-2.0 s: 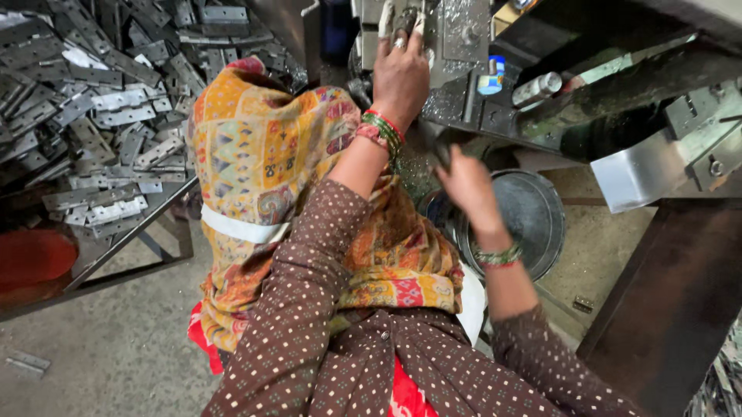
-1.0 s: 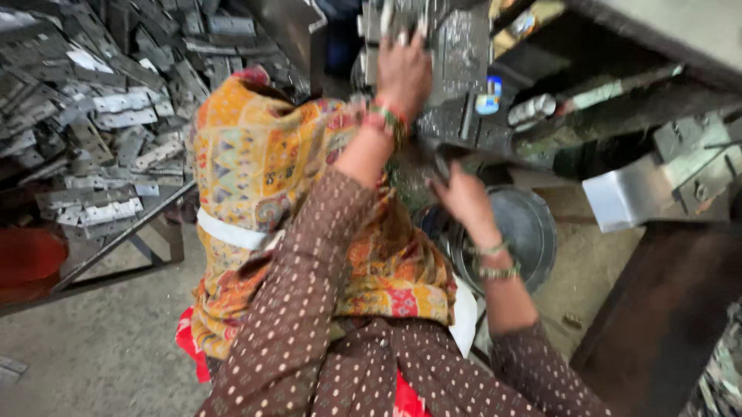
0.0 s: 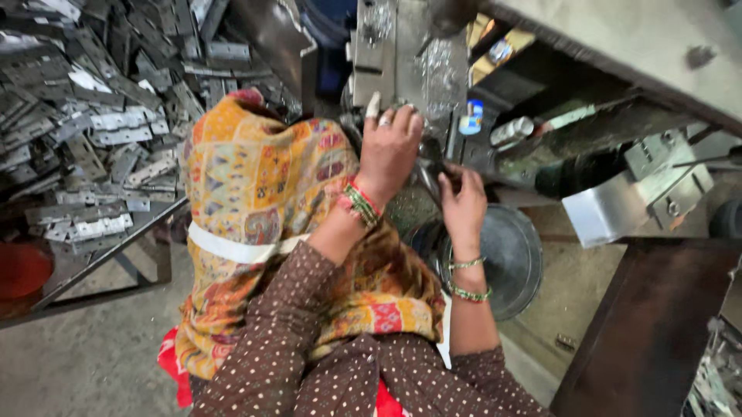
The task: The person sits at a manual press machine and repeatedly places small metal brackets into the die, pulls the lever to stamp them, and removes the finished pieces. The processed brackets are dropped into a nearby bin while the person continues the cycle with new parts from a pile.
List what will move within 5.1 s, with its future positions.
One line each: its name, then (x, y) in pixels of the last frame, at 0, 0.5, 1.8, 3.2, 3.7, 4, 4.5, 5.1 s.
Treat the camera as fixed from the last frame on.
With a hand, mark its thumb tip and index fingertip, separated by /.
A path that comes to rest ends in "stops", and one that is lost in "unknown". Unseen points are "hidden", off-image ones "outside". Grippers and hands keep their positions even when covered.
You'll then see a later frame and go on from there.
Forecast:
small steel hinge bracket: (395, 112) (396, 65) (396, 72) (394, 56) (395, 45) (393, 49) (401, 50) (402, 57)
left hand: (413, 124)/(415, 113) (408, 87)/(405, 61) (407, 107)/(408, 98) (412, 95)/(406, 90) (410, 87)/(406, 87) (409, 86)/(407, 87) (413, 94)/(407, 91) (415, 98)/(409, 98)
right hand: (444, 173)/(453, 164) (446, 170)/(453, 162) (442, 176)/(448, 173) (414, 203)/(433, 192) (416, 196)/(439, 189) (414, 202)/(427, 200) (415, 199)/(432, 193) (415, 197)/(434, 193)

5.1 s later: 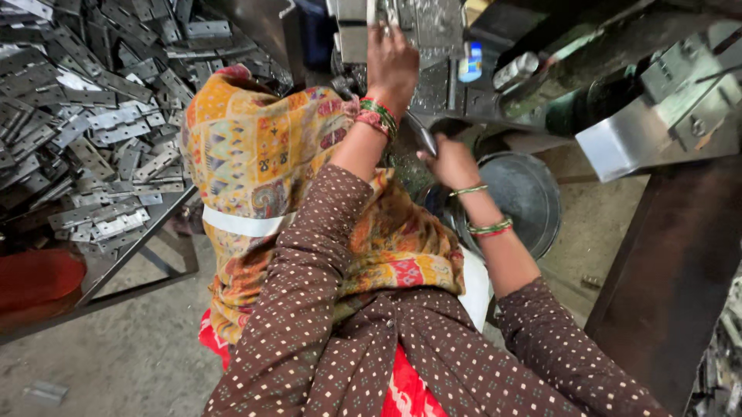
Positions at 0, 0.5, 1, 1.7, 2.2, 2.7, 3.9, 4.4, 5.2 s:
metal press lever handle: (425, 139) (425, 136) (425, 145) (421, 133) (418, 124) (426, 127) (423, 123) (432, 132) (429, 138)
small steel hinge bracket: hidden hidden hidden hidden hidden hidden outside (382, 27) (385, 32)
left hand: (405, 53)/(398, 55) (400, 51)/(392, 45) (402, 49)/(397, 50) (340, 54)/(336, 47) (82, 124)/(71, 119) (97, 131)/(95, 128) (377, 35)/outside (397, 69)/(392, 60) outside
right hand: (419, 157)/(438, 151) (420, 158)/(440, 149) (420, 162)/(439, 154) (416, 156)/(437, 139) (418, 147)/(440, 136) (422, 147)/(443, 143) (425, 141)/(441, 133) (426, 152)/(445, 135) (428, 156)/(445, 147)

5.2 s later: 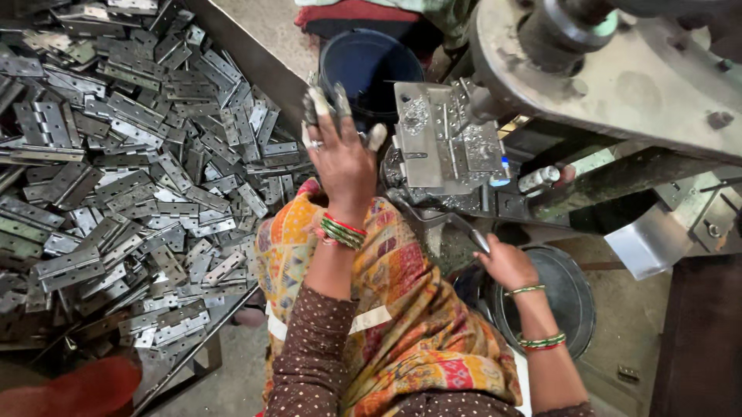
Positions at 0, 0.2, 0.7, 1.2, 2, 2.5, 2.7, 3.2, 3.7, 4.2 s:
left hand: (376, 132)/(341, 103) (356, 132)/(327, 104) (352, 129)/(329, 101) (315, 118)/(326, 113) (363, 148)/(357, 133) (376, 145)/(358, 157) (362, 140)/(352, 152) (300, 124)/(304, 99) (280, 116)/(306, 90) (374, 126)/(324, 83)

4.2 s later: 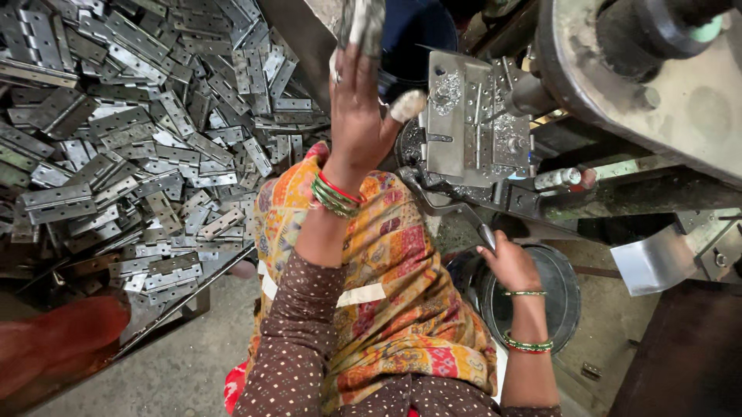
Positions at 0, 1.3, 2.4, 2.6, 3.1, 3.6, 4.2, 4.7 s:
metal press lever handle: (483, 233) (484, 233) (477, 232) (475, 234) (461, 248) (466, 240) (465, 245) (469, 233)
small steel hinge bracket: (478, 146) (466, 136) (461, 131) (458, 123) (459, 129) (461, 99) (448, 104) (455, 100)
left hand: (416, 100)/(369, 39) (475, 165)/(473, 144) (469, 164)/(463, 157) (467, 155)/(463, 146) (467, 157)/(460, 154) (474, 133)/(468, 132) (464, 136)/(459, 135) (468, 138)/(464, 136)
right hand: (480, 249)/(498, 245) (483, 246)/(490, 231) (473, 247)/(486, 237) (472, 247)/(485, 233) (454, 253)/(466, 251) (462, 247)/(475, 247) (458, 249)/(472, 245) (464, 250)/(479, 248)

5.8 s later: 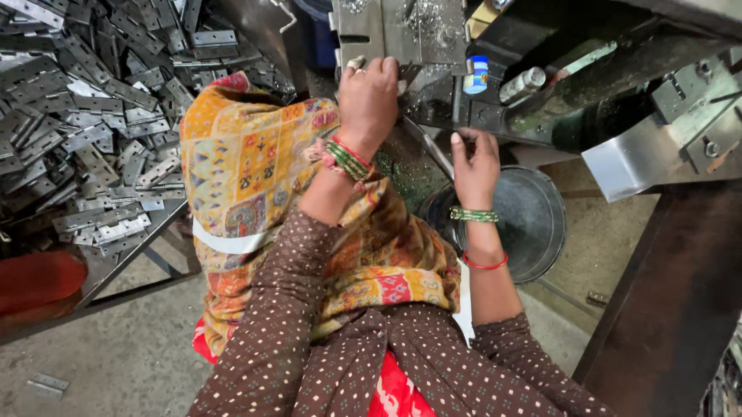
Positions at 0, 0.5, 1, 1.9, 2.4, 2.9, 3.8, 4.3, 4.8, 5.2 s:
small steel hinge bracket: (391, 76) (385, 53) (384, 41) (384, 15) (379, 19) hidden hidden hidden hidden hidden
small steel hinge bracket: hidden hidden hidden hidden hidden hidden hidden (190, 37) (361, 63) (364, 63)
left hand: (390, 85)/(392, 78) (379, 71)/(375, 37) (405, 73)/(401, 67) (409, 54)/(403, 59) (405, 57)/(402, 58) (387, 48)/(388, 44) (223, 66)/(221, 65) (175, 68)/(166, 39) (385, 82)/(384, 70) (383, 99)/(386, 74)
right hand: (455, 139)/(463, 137) (449, 143)/(455, 140) (450, 142)/(456, 141) (432, 178)/(449, 168) (429, 176)/(450, 166) (425, 182)/(446, 177) (435, 178)/(456, 171) stops

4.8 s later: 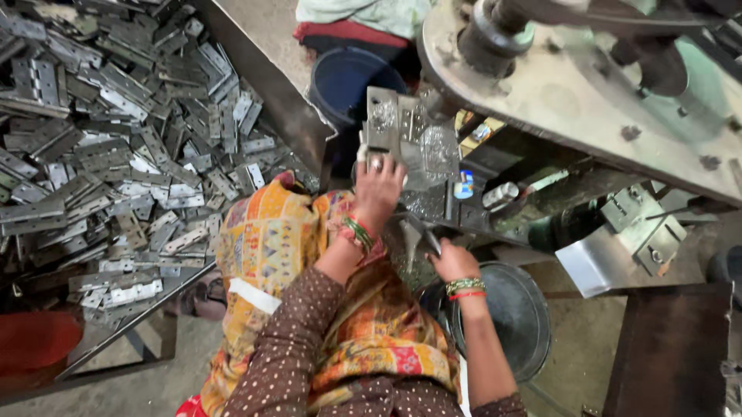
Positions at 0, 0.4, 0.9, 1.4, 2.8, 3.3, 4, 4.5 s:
metal press lever handle: (431, 240) (434, 238) (438, 246) (437, 244) (424, 236) (424, 244) (421, 252) (428, 239)
small steel hinge bracket: (381, 160) (384, 160) (390, 163) (398, 161) (395, 155) (395, 147) (396, 131) (399, 134)
left hand: (399, 175)/(398, 166) (396, 187)/(399, 169) (392, 193)/(395, 182) (404, 195)/(406, 180) (405, 178)/(403, 174) (410, 170)/(406, 171) (413, 161)/(409, 158) (411, 168)/(407, 169)
right hand: (428, 254)/(444, 249) (429, 253)/(446, 249) (435, 260)/(447, 251) (435, 257)/(444, 247) (423, 252)/(438, 246) (424, 261)/(436, 256) (416, 263)/(431, 265) (423, 254)/(439, 254)

